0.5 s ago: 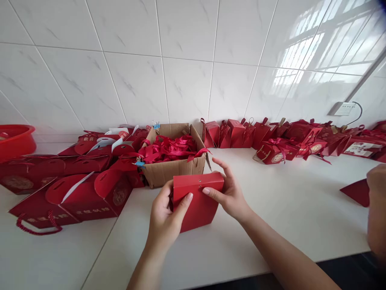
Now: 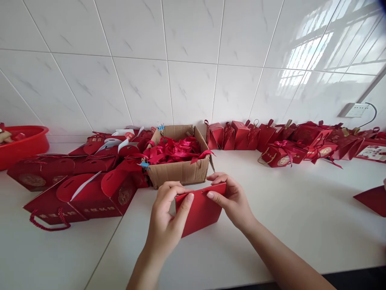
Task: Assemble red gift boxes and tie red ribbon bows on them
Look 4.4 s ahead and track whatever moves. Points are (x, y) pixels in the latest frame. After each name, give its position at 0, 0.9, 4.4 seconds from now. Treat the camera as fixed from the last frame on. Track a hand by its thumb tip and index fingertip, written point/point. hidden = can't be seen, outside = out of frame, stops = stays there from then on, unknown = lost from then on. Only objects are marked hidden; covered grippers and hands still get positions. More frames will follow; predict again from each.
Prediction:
tapered red gift box: (200, 209) (229, 222) (219, 244)
left hand: (188, 195)/(191, 194) (184, 152)/(184, 149) (197, 202)/(187, 197)
right hand: (208, 193)/(213, 187) (218, 190)/(213, 199) (207, 206)/(198, 207)

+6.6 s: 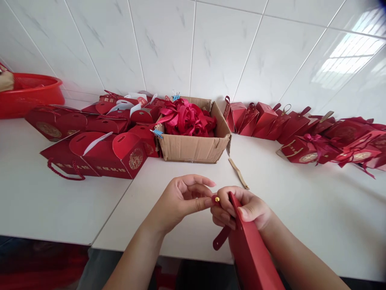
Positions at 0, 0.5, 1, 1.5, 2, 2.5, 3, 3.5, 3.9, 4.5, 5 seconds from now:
tapered red gift box: (252, 251) (253, 253) (251, 249) (262, 248) (255, 238) (237, 169) (234, 162) stops
red strap handle with gold stud: (223, 230) (221, 225) (215, 200) (222, 203) (200, 193) (196, 171) (211, 183) (230, 173) (228, 173) (229, 176) (227, 177)
left hand: (215, 200)/(213, 187) (206, 199)/(206, 192) (213, 195)/(210, 214) (217, 199)/(219, 213) (197, 185)/(194, 193) (204, 167)/(206, 180) (215, 177)/(216, 187) (225, 176)/(229, 182) (225, 175)/(226, 180) (225, 179)/(229, 181) (220, 179)/(224, 180)
right hand: (241, 216)/(232, 214) (236, 218)/(228, 215) (235, 218)/(225, 212) (242, 218)/(232, 212) (254, 201)/(247, 197) (257, 153)/(259, 159) (241, 182)/(251, 171) (233, 176)/(228, 168) (231, 174)/(224, 168) (231, 178)/(226, 172) (229, 180)/(224, 174)

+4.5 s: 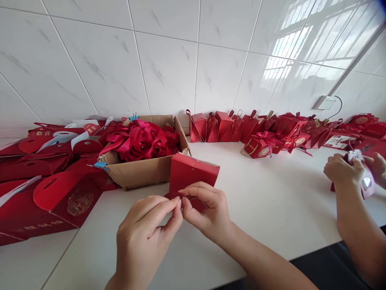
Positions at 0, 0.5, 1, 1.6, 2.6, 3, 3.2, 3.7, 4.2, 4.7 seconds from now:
tapered red gift box: (193, 179) (193, 179) (193, 179) (193, 179) (187, 203) (186, 205) (188, 205) (187, 205) (185, 209) (189, 204)
red strap handle with gold stud: (180, 201) (178, 203) (174, 212) (177, 239) (200, 195) (198, 198) (193, 197) (189, 194) (191, 193) (202, 185)
left hand: (177, 205)/(179, 207) (173, 206)/(176, 207) (168, 210)/(172, 215) (170, 219)/(173, 227) (175, 186)/(171, 170) (171, 189)/(177, 185) (171, 188)/(177, 184) (170, 189)/(175, 186) (171, 195)/(177, 195) (180, 202)/(165, 188)
right hand: (182, 202)/(176, 198) (181, 205)/(174, 201) (176, 218)/(170, 204) (175, 235)/(175, 228) (202, 192)/(201, 198) (198, 191)/(198, 195) (192, 196)/(192, 198) (189, 193)/(187, 194) (192, 193)/(193, 190) (200, 185)/(212, 188)

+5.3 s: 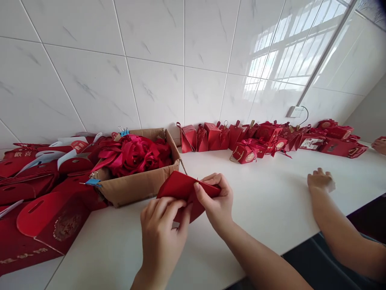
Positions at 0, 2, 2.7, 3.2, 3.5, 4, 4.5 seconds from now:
tapered red gift box: (188, 196) (172, 248) (165, 253) (172, 235) (173, 231) (179, 226) (174, 223)
red strap handle with gold stud: (191, 201) (160, 252) (166, 260) (171, 263) (173, 264) (174, 271) (168, 238)
left hand: (188, 206)/(186, 207) (159, 235)/(163, 227) (170, 250)/(182, 242) (178, 253)/(181, 244) (179, 248)/(180, 251) (175, 246)/(184, 250) (166, 233)/(162, 214)
right hand: (196, 185)/(206, 190) (181, 259)/(188, 249) (182, 260)/(189, 249) (186, 246)/(192, 242) (187, 242)/(192, 239) (189, 245)/(192, 244) (179, 236)/(176, 220)

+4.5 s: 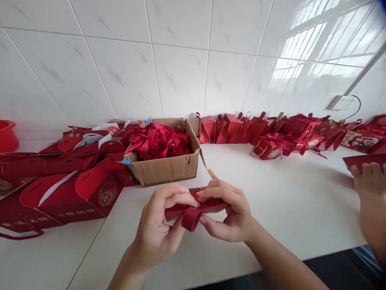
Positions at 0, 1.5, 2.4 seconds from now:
tapered red gift box: (196, 205) (200, 210) (257, 158)
red strap handle with gold stud: (192, 218) (190, 200) (277, 150)
left hand: (189, 213)/(187, 196) (196, 200)/(184, 189) (185, 183)/(169, 166)
right hand: (200, 218)/(200, 203) (202, 205)/(206, 204) (250, 163)/(265, 157)

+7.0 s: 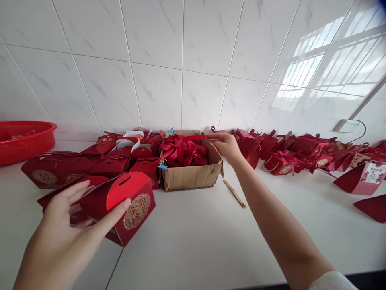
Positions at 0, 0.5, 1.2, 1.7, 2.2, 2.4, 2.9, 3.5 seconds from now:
red gift box with rounded flaps and gold emblem: hidden (194, 213) (204, 204) (205, 206) (212, 208) stops
red satin ribbon: (202, 139) (222, 161) (270, 217) (248, 210) stops

